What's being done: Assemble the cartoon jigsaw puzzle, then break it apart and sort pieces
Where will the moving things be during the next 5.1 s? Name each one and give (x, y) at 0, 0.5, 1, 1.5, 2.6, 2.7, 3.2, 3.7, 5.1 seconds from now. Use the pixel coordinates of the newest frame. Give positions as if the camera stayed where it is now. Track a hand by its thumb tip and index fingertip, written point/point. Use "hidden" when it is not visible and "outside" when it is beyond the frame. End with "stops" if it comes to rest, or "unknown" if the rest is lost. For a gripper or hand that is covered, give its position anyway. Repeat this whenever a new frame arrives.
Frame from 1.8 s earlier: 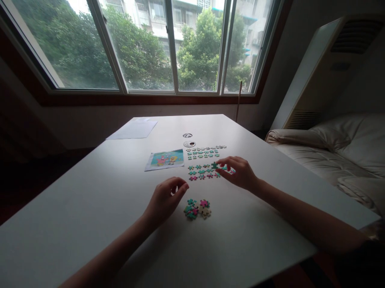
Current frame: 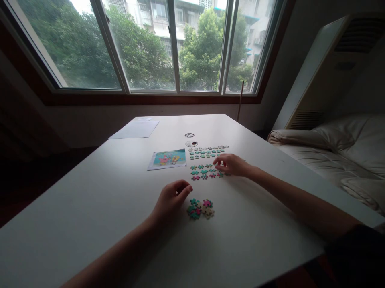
magenta puzzle piece: (208, 203) (208, 203) (204, 199) (203, 193) (217, 169) (217, 169) (216, 169) (233, 162) hidden
left hand: (192, 187)/(191, 193) (194, 189)/(193, 196) (200, 200)/(200, 205) (201, 194)/(199, 198) (198, 194)/(197, 199) (198, 194)/(197, 199) (197, 194)/(196, 199) (198, 194)/(197, 200) (203, 217)/(207, 208)
right hand: (217, 167)/(215, 166) (211, 207)/(207, 202) (208, 202)/(206, 199) (210, 194)/(209, 193) (224, 171)/(222, 170) unknown

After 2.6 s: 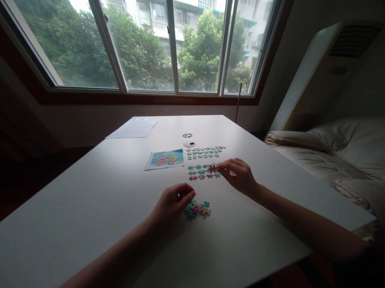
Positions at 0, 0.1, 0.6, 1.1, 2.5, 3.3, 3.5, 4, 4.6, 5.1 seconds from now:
magenta puzzle piece: (212, 169) (212, 169) (212, 169) (229, 162) hidden (239, 171) stops
green and yellow patterned puzzle piece: hidden hidden hidden hidden hidden hidden hidden (204, 206) (204, 199) (202, 192)
left hand: (193, 194)/(193, 198) (194, 194)/(193, 199) (193, 194)/(192, 199) (194, 194)/(192, 199) (199, 216)/(203, 208) (201, 211)/(203, 210) (200, 211)/(202, 211) (200, 207)/(201, 207) (202, 202)/(200, 206) (203, 196)/(199, 202)

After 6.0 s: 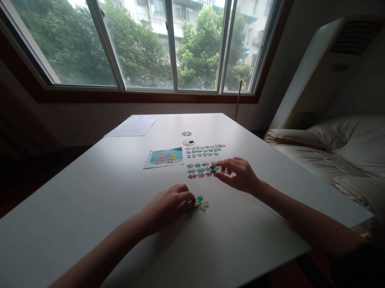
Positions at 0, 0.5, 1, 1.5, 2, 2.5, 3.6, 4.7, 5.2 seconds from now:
green and yellow patterned puzzle piece: (214, 168) (213, 167) (228, 146) stops
teal puzzle piece: hidden (195, 203) (192, 190) (191, 189) (195, 185) (200, 191) (216, 163) (233, 163) (244, 164)
left hand: (190, 205)/(196, 205) (189, 201)/(195, 205) (186, 190)/(186, 194) (185, 189)/(186, 193) (191, 185)/(191, 191) (195, 191)/(195, 197) (187, 213)/(185, 208) (186, 210)/(184, 208) (186, 209)/(184, 208)
right hand: (216, 176)/(216, 167) (216, 174)/(215, 167) (228, 148)/(229, 145) (227, 146)/(229, 145) (214, 161)/(212, 160) (206, 193)/(204, 190) (223, 166)/(222, 165) (235, 165)/(236, 166) (248, 165)/(247, 165)

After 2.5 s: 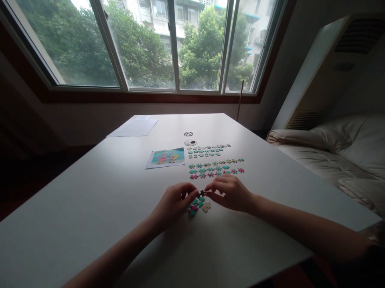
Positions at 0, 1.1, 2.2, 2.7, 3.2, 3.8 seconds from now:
teal puzzle piece: (202, 193) (218, 164) (235, 164) (246, 165) (247, 169) (249, 170)
left hand: (198, 192)/(197, 198) (190, 214)/(187, 209) (188, 211)/(186, 209) (189, 210)/(186, 209) (186, 209)/(186, 208) (184, 211)/(185, 208)
right hand: (208, 195)/(207, 192) (225, 168)/(224, 166) (238, 167)/(239, 167) (250, 166)/(250, 166) (250, 170)/(250, 169) (245, 169)/(244, 169)

